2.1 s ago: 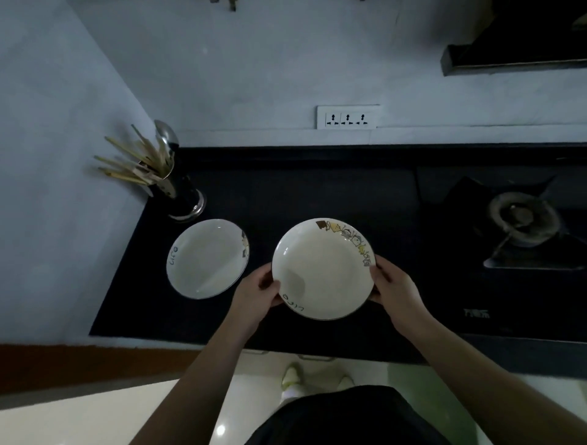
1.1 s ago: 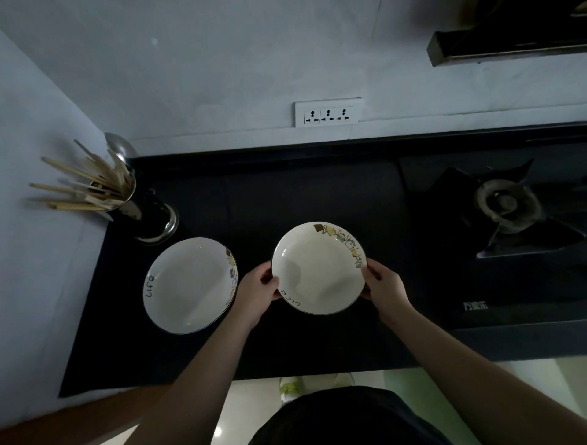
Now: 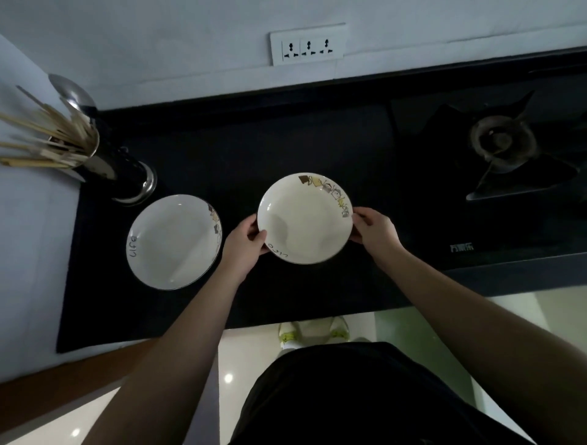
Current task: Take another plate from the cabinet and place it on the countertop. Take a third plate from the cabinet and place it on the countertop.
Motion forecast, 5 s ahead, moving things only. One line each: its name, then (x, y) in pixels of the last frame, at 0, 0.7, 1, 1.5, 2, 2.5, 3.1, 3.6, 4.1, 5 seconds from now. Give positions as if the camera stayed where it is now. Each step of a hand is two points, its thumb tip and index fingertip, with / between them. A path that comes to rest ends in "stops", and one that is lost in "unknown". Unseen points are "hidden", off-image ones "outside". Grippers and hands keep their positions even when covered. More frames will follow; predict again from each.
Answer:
left hand: (264, 231)/(257, 212) (306, 281)/(306, 255) (328, 306)/(327, 269) (395, 372)/(410, 324) outside outside outside outside outside outside
right hand: (351, 216)/(351, 209) (382, 270)/(381, 251) (388, 308)/(397, 279) (457, 437)/(490, 405) outside outside outside outside outside outside

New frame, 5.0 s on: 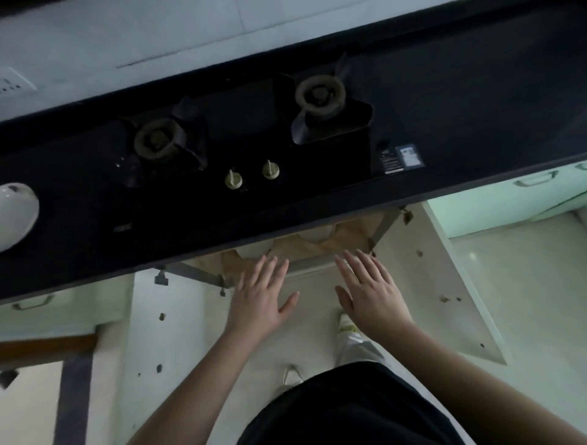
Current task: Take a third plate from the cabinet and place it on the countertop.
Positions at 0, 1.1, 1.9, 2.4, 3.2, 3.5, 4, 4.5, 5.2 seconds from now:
white plate with cartoon pattern: (316, 231) (316, 231) (316, 231) (316, 229) (314, 233) (309, 238) (303, 262) (299, 303) (336, 417)
left hand: (296, 290)/(282, 261) (309, 257)/(304, 243) (313, 256)/(312, 244) (302, 234)/(298, 229) (294, 230)/(299, 231) (293, 242)/(292, 234) (286, 273)/(284, 262) (274, 314)/(270, 299) (277, 427)/(276, 390)
right hand: (336, 286)/(339, 257) (327, 258)/(330, 248) (325, 247)/(326, 235) (332, 231)/(335, 222) (332, 227)/(328, 228) (327, 235)/(324, 233) (325, 262)/(321, 256) (331, 307)/(324, 293) (400, 422)/(389, 391)

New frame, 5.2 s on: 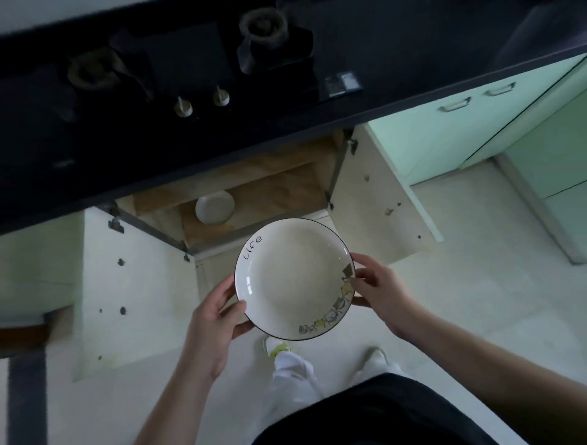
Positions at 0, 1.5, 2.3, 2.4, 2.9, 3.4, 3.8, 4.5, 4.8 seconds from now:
white plate with cartoon pattern: (294, 279) outside (555, 28) (526, 22) (434, 8) (401, 17) (393, 24) (386, 30) (386, 28)
left hand: (243, 301)/(240, 271) (530, 124)/(546, 95) (494, 57)/(496, 29) (470, 52)/(468, 25) (396, 32)/(384, 19) (373, 39)/(361, 27) (365, 43)/(353, 33) (358, 45)/(344, 41) (354, 42)/(345, 44)
right hand: (350, 281)/(339, 258) outside outside (565, 22)/(563, 6) (471, 5)/outside (432, 12)/(425, 4) (423, 17)/(416, 11) (419, 21)/(413, 19) (423, 16)/(418, 19)

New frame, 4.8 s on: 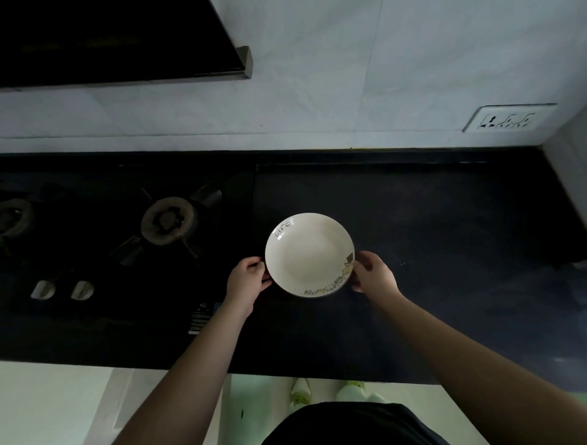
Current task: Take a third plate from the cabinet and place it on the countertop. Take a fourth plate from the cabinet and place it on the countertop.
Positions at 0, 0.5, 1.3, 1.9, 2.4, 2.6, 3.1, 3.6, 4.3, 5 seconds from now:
left hand: (262, 263)/(258, 256) (264, 305)/(258, 281) outside/(332, 416) outside outside outside outside outside outside (10, 424)/(24, 394)
right hand: (354, 262)/(359, 253) (348, 309)/(349, 301) outside/(414, 416) outside outside outside outside outside outside (37, 417)/(56, 387)

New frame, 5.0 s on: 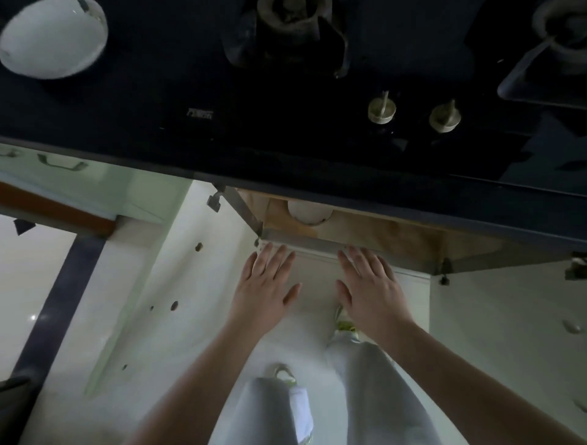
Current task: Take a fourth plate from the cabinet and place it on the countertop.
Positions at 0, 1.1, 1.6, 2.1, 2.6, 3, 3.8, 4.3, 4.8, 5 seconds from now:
white plate with cartoon pattern: (310, 209) (310, 209) (309, 208) (310, 208) (312, 218) (312, 225) (307, 287) (308, 403) outside outside
left hand: (299, 283)/(290, 254) (300, 235)/(301, 218) (293, 215)/(289, 205) (283, 204)/(291, 204) (282, 206)/(294, 214) (281, 212)/(292, 221) (249, 275)/(272, 279) (183, 364)/(241, 356) outside outside
right hand: (338, 281)/(341, 252) (320, 232)/(323, 217) (323, 213)/(328, 201) (330, 204)/(330, 202) (337, 211)/(332, 213) (335, 218)/(331, 220) (354, 279)/(343, 277) (410, 407)/(390, 384) outside unknown

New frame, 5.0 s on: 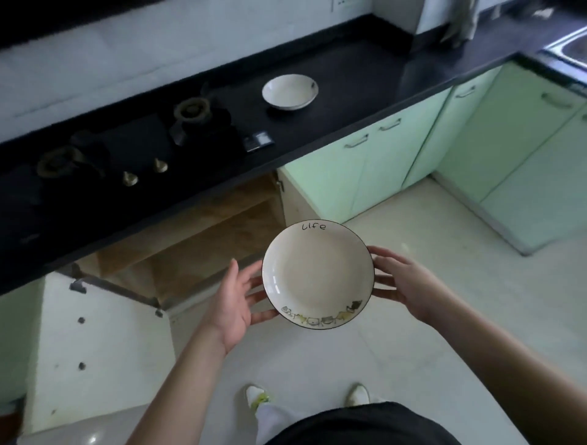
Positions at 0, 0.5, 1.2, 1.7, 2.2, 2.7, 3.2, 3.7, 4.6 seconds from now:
white plate with cartoon pattern: (318, 273) (416, 238) (486, 186) (550, 143) (465, 100) (421, 73) (408, 55) (383, 52) (357, 59)
left hand: (236, 258)/(269, 261) (330, 202)/(357, 213) (421, 169)/(432, 165) (481, 144)/(489, 130) (416, 112)/(416, 99) (382, 87)/(382, 75) (375, 74)/(369, 68) (359, 67)/(351, 64) (336, 71)/(331, 68)
right hand: (375, 257)/(362, 250) (484, 243)/(463, 233) (547, 206)/(534, 193) outside (499, 106)/(495, 93) (452, 80)/(447, 69) (429, 54)/(424, 46) (401, 53)/(396, 47) (376, 55)/(372, 59)

